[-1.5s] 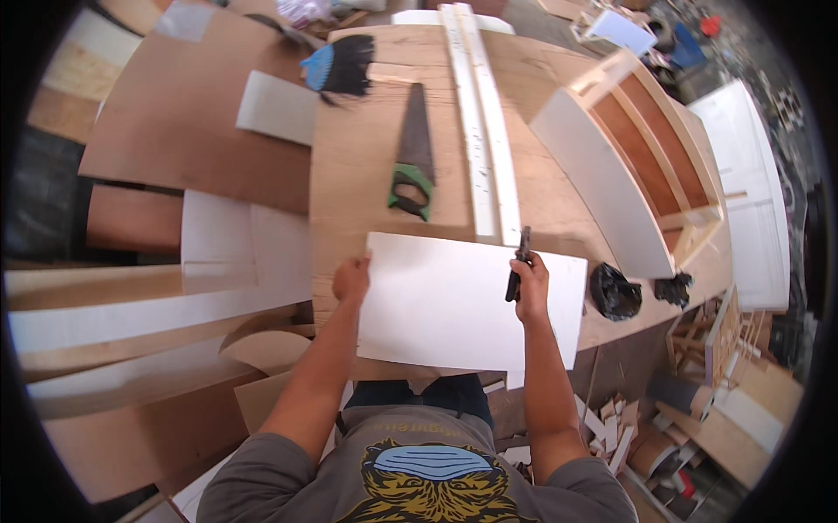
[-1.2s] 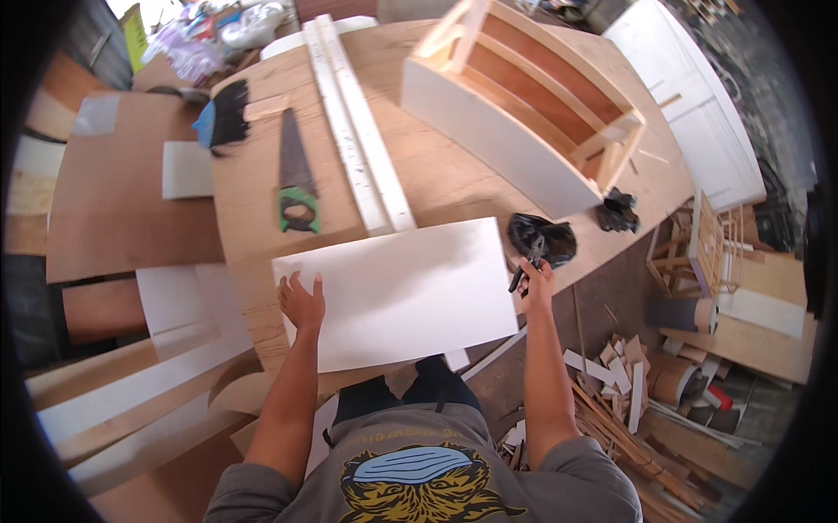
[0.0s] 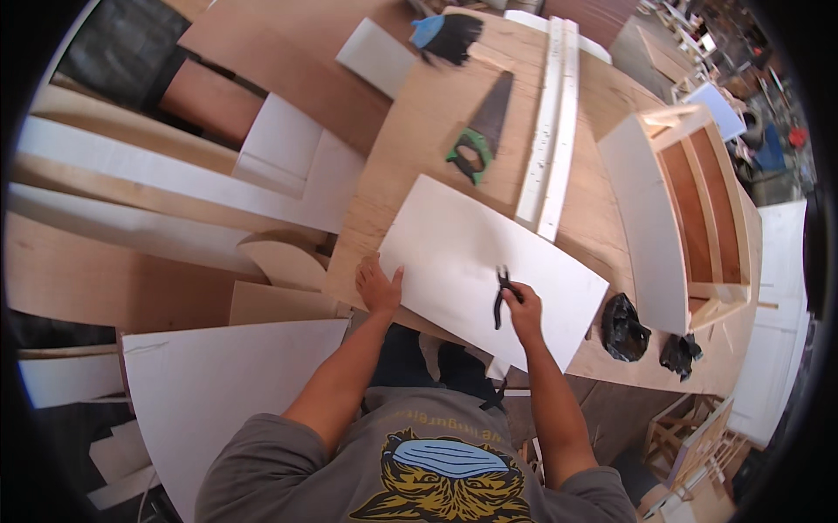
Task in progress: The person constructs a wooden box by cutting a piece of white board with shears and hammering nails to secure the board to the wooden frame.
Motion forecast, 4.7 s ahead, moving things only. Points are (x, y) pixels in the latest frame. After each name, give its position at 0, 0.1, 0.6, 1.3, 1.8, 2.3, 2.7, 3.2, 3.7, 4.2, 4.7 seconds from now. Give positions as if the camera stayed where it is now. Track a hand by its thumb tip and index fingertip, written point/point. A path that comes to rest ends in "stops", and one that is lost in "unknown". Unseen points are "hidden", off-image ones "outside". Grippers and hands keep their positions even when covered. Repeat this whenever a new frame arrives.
black-handled cutting pliers: (504, 292) (465, 282) (409, 246) (407, 242) (404, 236) (404, 243) (403, 241) (400, 239) (397, 237) (400, 234) (399, 222)
left hand: (400, 270)/(375, 255) (395, 271)/(371, 258) (394, 242)/(393, 248) (398, 240)/(396, 252) (400, 238)/(400, 249) (400, 239)/(403, 249) (402, 240)/(405, 253) (398, 237)/(399, 251) (397, 241)/(401, 250) (388, 258)/(396, 259) (396, 253)/(395, 263)
right hand: (505, 292)/(507, 285) (468, 282)/(473, 274) (410, 241)/(417, 239) (404, 263)/(421, 245) (401, 256)/(416, 243) (392, 260)/(414, 251) (387, 254)/(413, 249) (386, 242)/(412, 249) (385, 237)/(405, 245) (388, 233)/(406, 242) (390, 221)/(402, 234)

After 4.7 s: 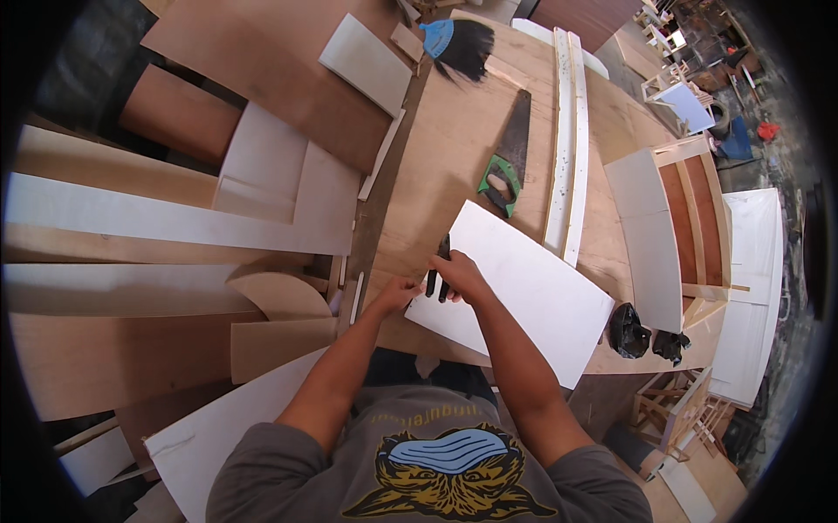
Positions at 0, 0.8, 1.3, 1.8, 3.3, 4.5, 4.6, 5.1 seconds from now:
white rectangular board: (512, 293) (505, 296) (491, 292) (519, 295) (531, 262) (542, 259) stops
black-handled cutting pliers: (440, 261) (612, 333) (621, 345) (622, 335) (582, 351) (480, 320) stops
left hand: (423, 285)/(421, 295) (392, 275)/(378, 268) (403, 290)/(406, 291) (438, 306)/(441, 296) (451, 304)/(459, 298) (465, 316)/(457, 303) (465, 316)/(456, 304) (463, 321)/(460, 310)
right hand: (433, 263)/(442, 273) (613, 328)/(612, 329) (627, 340)/(621, 342) (628, 337)/(623, 335) (584, 353)/(580, 350) (483, 321)/(488, 315) (483, 323)/(488, 316) (483, 319)/(485, 306)

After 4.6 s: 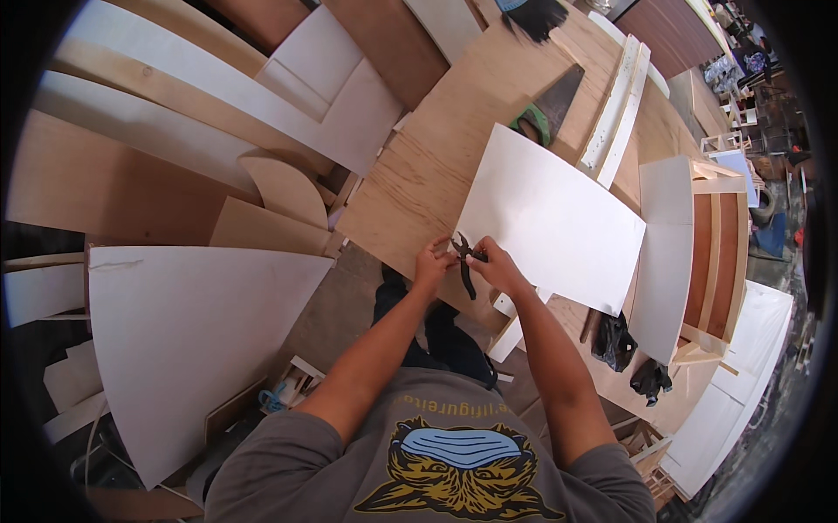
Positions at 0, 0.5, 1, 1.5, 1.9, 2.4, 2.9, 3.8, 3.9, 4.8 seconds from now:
black-handled cutting pliers: (466, 259) (465, 252) (464, 255) (462, 254) (461, 251) (458, 250) (447, 255) stops
left hand: (454, 250)/(449, 237) (449, 252)/(451, 243) (443, 247)/(453, 249) (447, 245)/(455, 247) (445, 241)/(452, 244) (444, 241)/(450, 241) (435, 233)/(448, 246) (468, 222)/(456, 231) stops
right hand: (469, 258)/(477, 256) (470, 253)/(476, 241) (468, 279)/(470, 243) (465, 277)/(470, 242) (468, 276)/(469, 240) (456, 266)/(475, 242) (436, 271)/(462, 263) (432, 277)/(455, 274) stops

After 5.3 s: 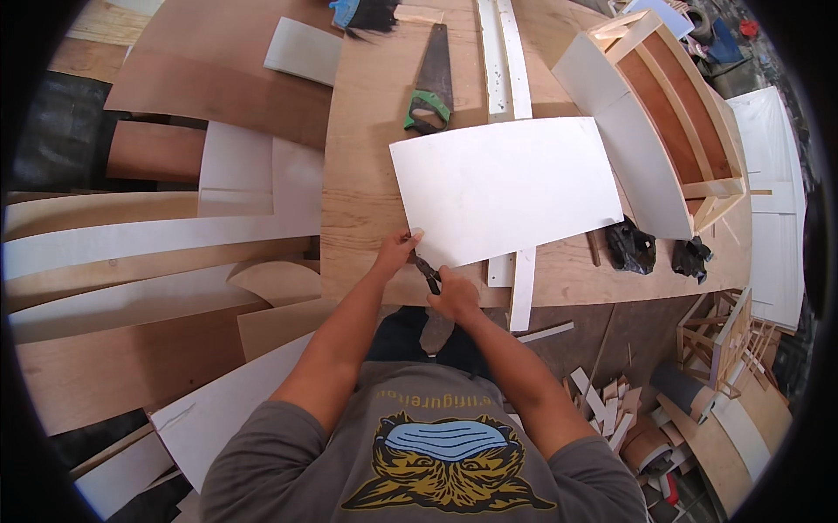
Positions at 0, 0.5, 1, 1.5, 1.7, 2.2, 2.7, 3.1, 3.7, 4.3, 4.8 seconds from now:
black-handled cutting pliers: (427, 272) (427, 272) (429, 275) (466, 252) (554, 256) (624, 260) (495, 268) (427, 266) (425, 257) (425, 250) (485, 256)
left hand: (421, 234)/(421, 238) (420, 234)/(420, 238) (421, 235)/(423, 239) (417, 237)/(418, 243) (411, 237)/(414, 243) (394, 233)/(401, 232) (404, 228)/(413, 237) (404, 223)/(422, 240) (414, 224)/(424, 241) (417, 223)/(423, 237) (421, 223)/(429, 223)
right hand: (435, 296)/(445, 277) (430, 296)/(440, 279) (431, 300)/(442, 284) (452, 279)/(471, 264) (546, 257)/(548, 261) (629, 254)/(624, 262) (499, 267)/(502, 266) (429, 267)/(440, 268) (415, 275)/(437, 269) (413, 262)/(428, 266) (474, 268)/(484, 271)

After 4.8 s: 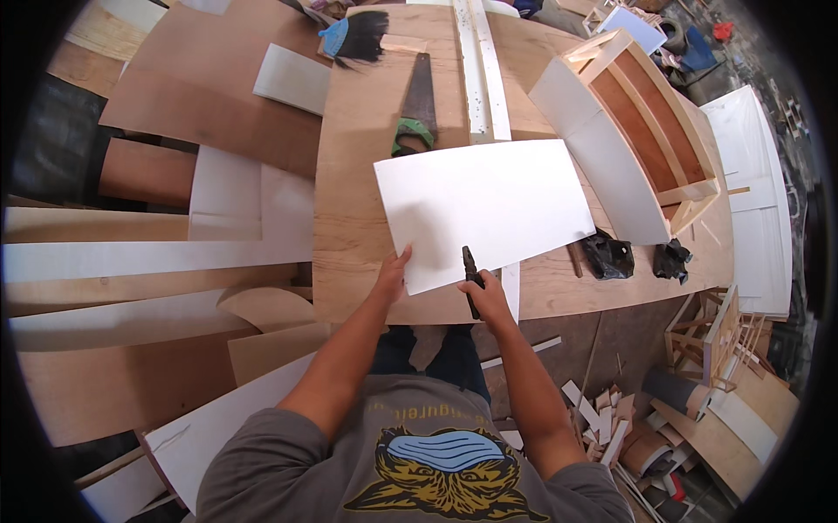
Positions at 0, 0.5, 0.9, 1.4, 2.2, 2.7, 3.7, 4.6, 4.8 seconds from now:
white rectangular board: (484, 209) (412, 183) (375, 183) (406, 162) stops
black-handled cutting pliers: (471, 273) (489, 264) (540, 263) (582, 282) (567, 276) (565, 271) (609, 274) (634, 273) (634, 273)
left hand: (408, 245)/(415, 245) (345, 261)/(358, 252) (344, 271)/(356, 265) (444, 283)/(434, 286) (549, 263)/(546, 264) (539, 253)/(533, 255) (590, 283)/(585, 281) (613, 250)/(610, 245) (652, 249)/(652, 245)
right hand: (462, 284)/(471, 287) (480, 274)/(486, 277) (529, 268)/(534, 272) (570, 281)/(569, 281) (558, 277)/(557, 283) (557, 272)/(557, 276) (603, 278)/(605, 279) (575, 266)/(571, 265) (588, 272)/(582, 260)

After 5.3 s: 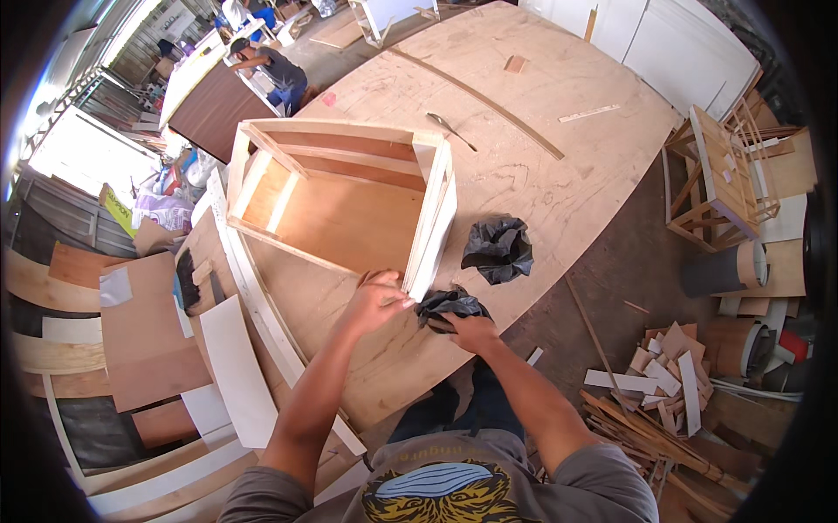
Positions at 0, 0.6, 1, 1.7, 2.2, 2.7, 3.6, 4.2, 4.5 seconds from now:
wooden-handled hammer: (430, 308) (472, 244) (475, 219) (467, 185) (460, 181) (463, 181) (461, 220) stops
left hand: (406, 305)/(404, 298) (448, 258)/(448, 257) (453, 229)/(449, 232) (443, 194)/(443, 184) (440, 182)/(439, 175) (440, 181)/(440, 177) (439, 181)/(439, 180) (437, 187)/(439, 155) (432, 193)/(429, 153)
right hand: (451, 333)/(444, 312) (453, 260)/(455, 258) (458, 231)/(456, 233) (451, 187)/(448, 192) (444, 182)/(442, 185) (447, 182)/(445, 183) (457, 224)/(450, 213) (452, 227)/(449, 213) (451, 230)/(448, 218)

